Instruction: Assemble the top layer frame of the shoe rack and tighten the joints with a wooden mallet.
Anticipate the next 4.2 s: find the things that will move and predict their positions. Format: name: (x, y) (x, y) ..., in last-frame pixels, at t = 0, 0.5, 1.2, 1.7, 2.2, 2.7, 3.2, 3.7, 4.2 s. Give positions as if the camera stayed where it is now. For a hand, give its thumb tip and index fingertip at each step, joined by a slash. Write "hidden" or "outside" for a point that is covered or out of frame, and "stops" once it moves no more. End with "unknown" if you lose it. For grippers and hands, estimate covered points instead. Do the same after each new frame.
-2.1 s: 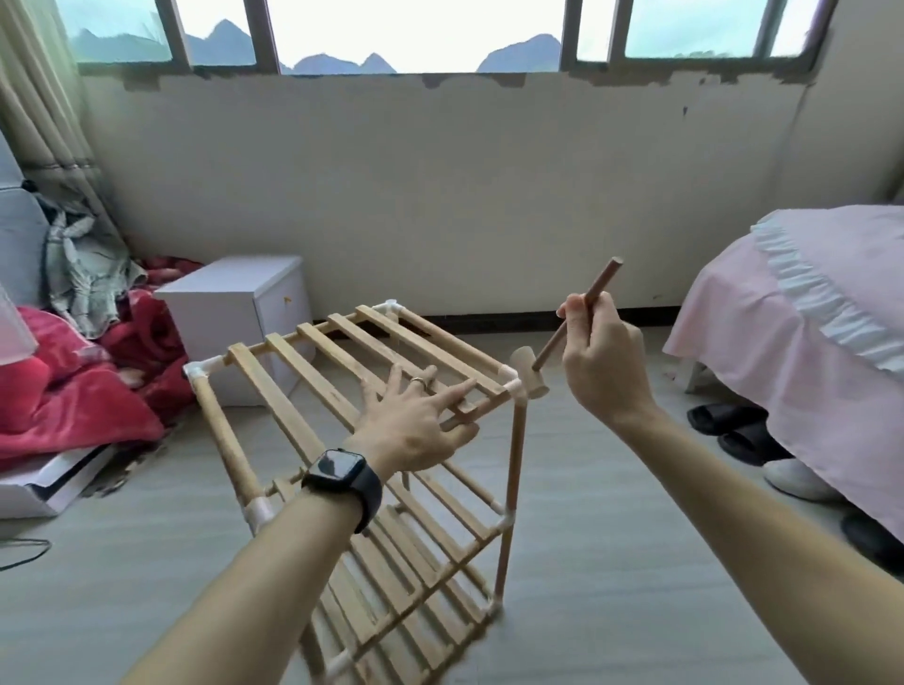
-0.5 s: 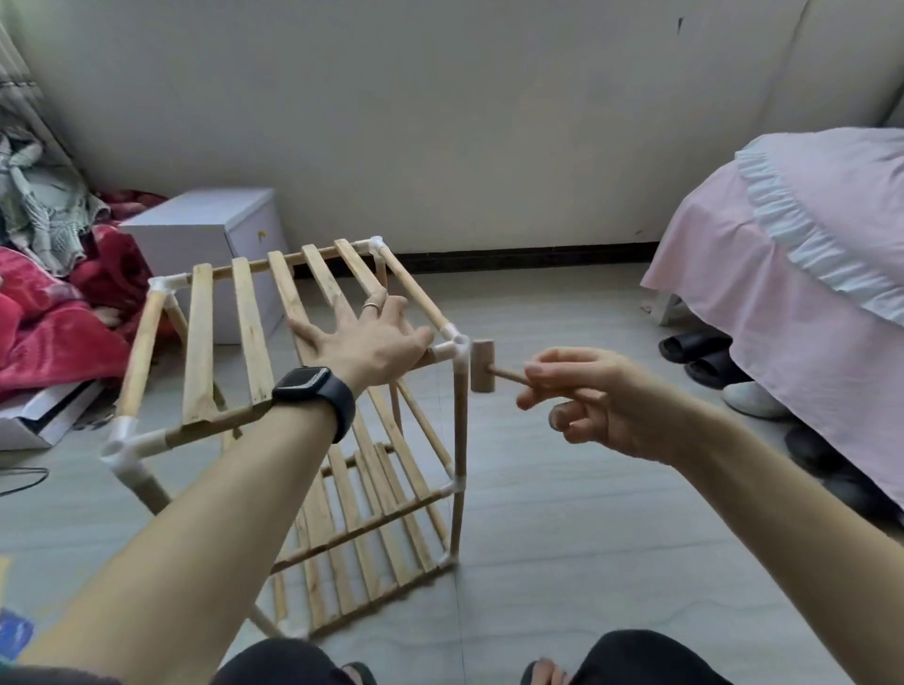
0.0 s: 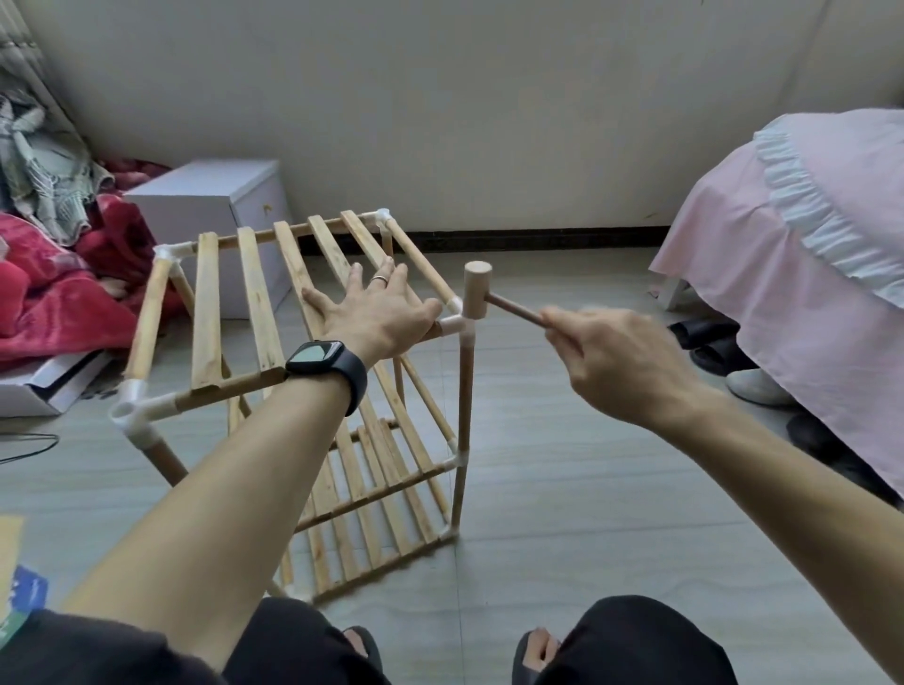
wooden slatted shoe rack: (336, 388) (333, 389) (346, 366) (346, 359) (324, 361) (326, 362) (324, 361) (326, 367) (327, 372)
small wooden mallet: (511, 306) (504, 304) (515, 272) (513, 267) (487, 228) (488, 246) (476, 291) (496, 252) (522, 277)
left hand: (435, 298)/(406, 260) (449, 314)/(386, 272) (330, 302)/(318, 266) (399, 274)/(384, 255) (365, 283)/(363, 264) (367, 287)/(366, 264) (368, 288)/(367, 265) (367, 299)/(369, 270) (461, 291)/(421, 265)
right hand: (549, 316)/(540, 307) (540, 322)/(531, 304) (540, 290)/(530, 286) (539, 277)/(525, 281) (520, 254)/(507, 241) (516, 281)/(504, 273) (504, 307)/(493, 303) (520, 276)/(509, 264) (551, 302)/(538, 290)

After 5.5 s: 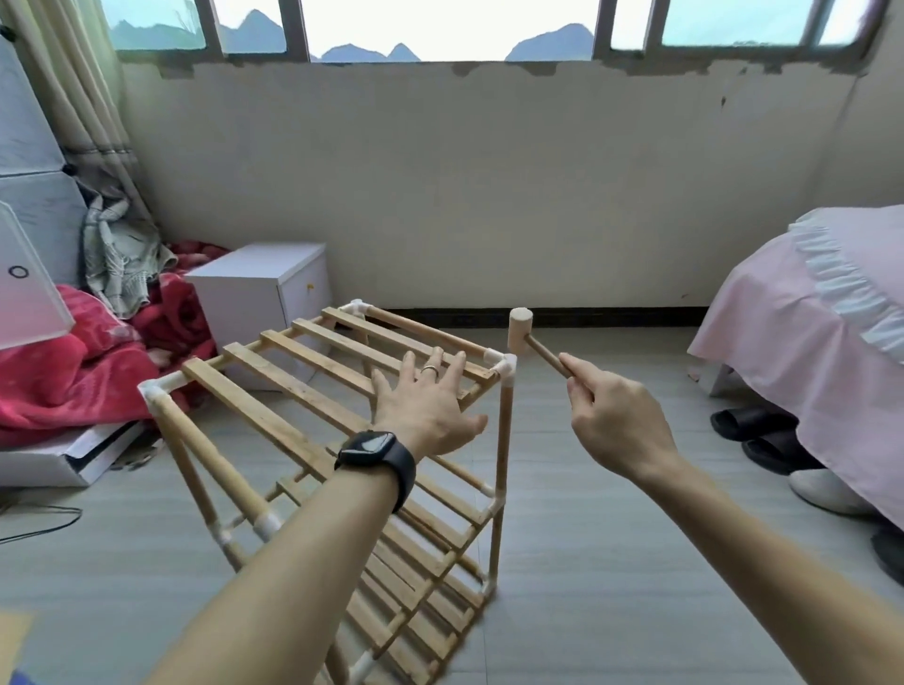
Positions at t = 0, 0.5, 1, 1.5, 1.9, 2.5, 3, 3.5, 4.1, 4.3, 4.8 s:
wooden slatted shoe rack: (370, 473) (366, 475) (364, 462) (380, 474) (367, 479) (360, 480) (359, 479) (355, 475) (396, 434) (417, 425) (433, 397)
small wooden mallet: (545, 354) (543, 321) (566, 332) (520, 434) (425, 485) (404, 428) (355, 423) (375, 425) (584, 505) (603, 563) (631, 609)
left hand: (482, 413)/(464, 347) (446, 413)/(466, 345) (454, 397)/(464, 335) (410, 374)/(412, 345) (333, 430)/(353, 384) (332, 428)/(349, 386) (333, 429)/(350, 389) (329, 425)/(348, 384) (441, 375)/(429, 359) (497, 384)/(467, 367) (498, 365)/(476, 349)
right hand: (572, 373)/(559, 347) (567, 348)/(551, 323) (596, 355)/(579, 329) (564, 454)/(544, 442) (475, 496)/(454, 472) (455, 427)/(436, 415) (349, 328)/(360, 350) (381, 350)/(387, 369) (584, 522)/(580, 537) (623, 588)/(606, 588) (634, 634)/(643, 637)

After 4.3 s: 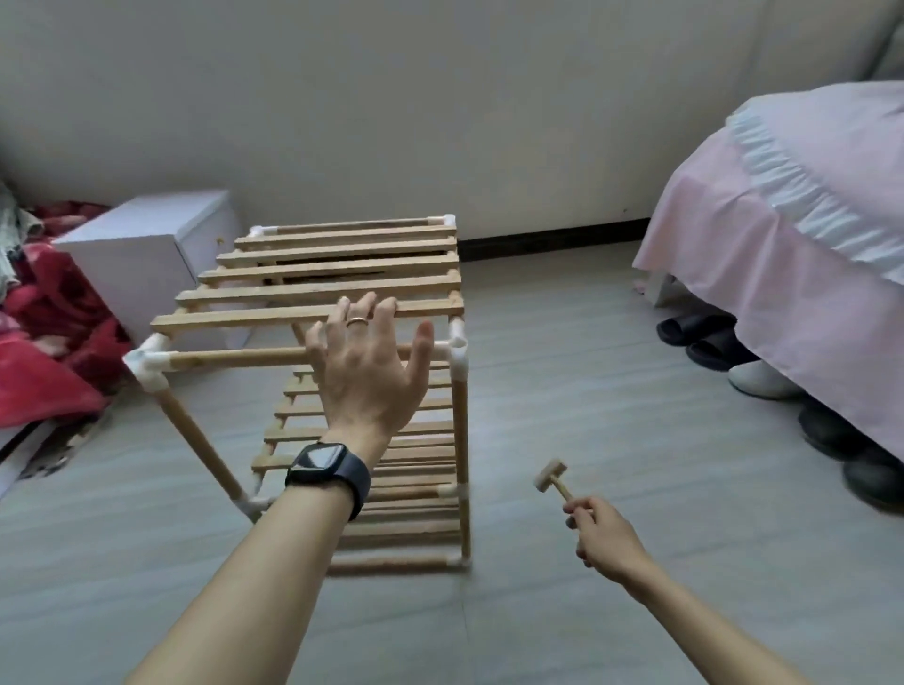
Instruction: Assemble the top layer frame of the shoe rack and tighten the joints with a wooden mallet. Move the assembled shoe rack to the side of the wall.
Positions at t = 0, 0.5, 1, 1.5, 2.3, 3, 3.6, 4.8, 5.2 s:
wooden slatted shoe rack: (346, 381) (361, 347) (355, 354) (356, 373) (371, 364) (389, 421) (403, 429) (402, 459) (395, 450)
small wooden mallet: (562, 489) (593, 525) (598, 539) stops
left hand: (423, 323)/(391, 308) (424, 300)/(400, 285) (433, 306)/(408, 281) (233, 437)/(198, 414) (271, 462)/(273, 465) (268, 394)/(276, 395) (303, 378)/(308, 380) (287, 577)/(292, 566) (247, 465)/(259, 468)
right hand: (583, 509)/(567, 512) (597, 544)/(605, 544) (556, 539)/(568, 524) (459, 455)/(481, 432) (467, 447)/(468, 458) (490, 356)/(492, 396) (495, 363)/(492, 386) (529, 555)/(527, 554) (525, 454)/(526, 468)

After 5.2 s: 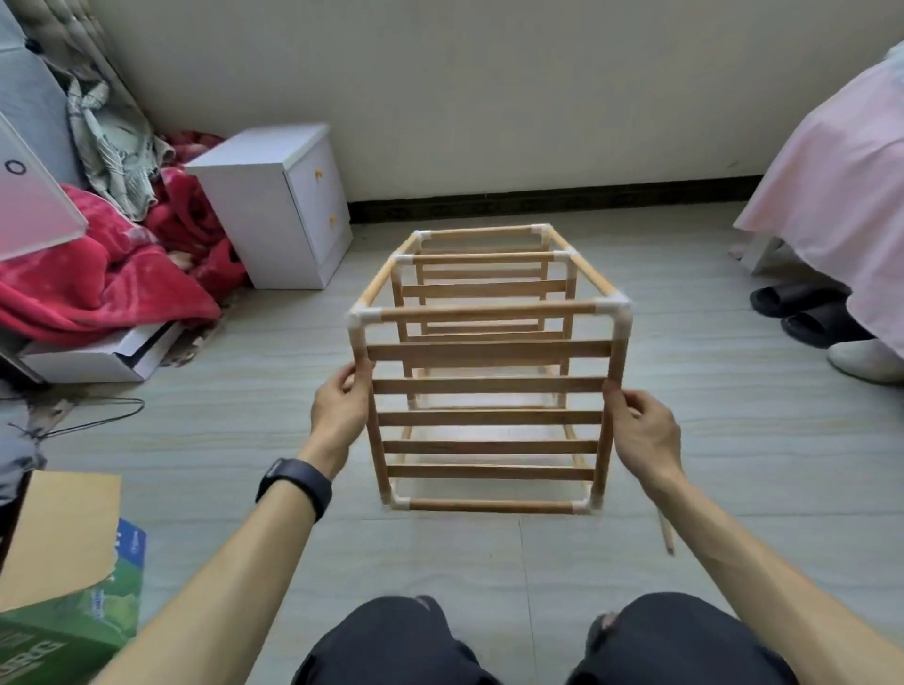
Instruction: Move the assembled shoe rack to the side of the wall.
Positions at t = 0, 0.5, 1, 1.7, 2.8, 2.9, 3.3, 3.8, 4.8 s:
wooden slatted shoe rack: (489, 360) (496, 267) (505, 173) hidden hidden hidden hidden hidden hidden
left hand: (367, 354)/(372, 361) (384, 193)/(391, 210) (399, 120)/(404, 130) outside unknown
right hand: (611, 378)/(606, 395) (604, 223)/(607, 220) (621, 133)/(610, 157) unknown

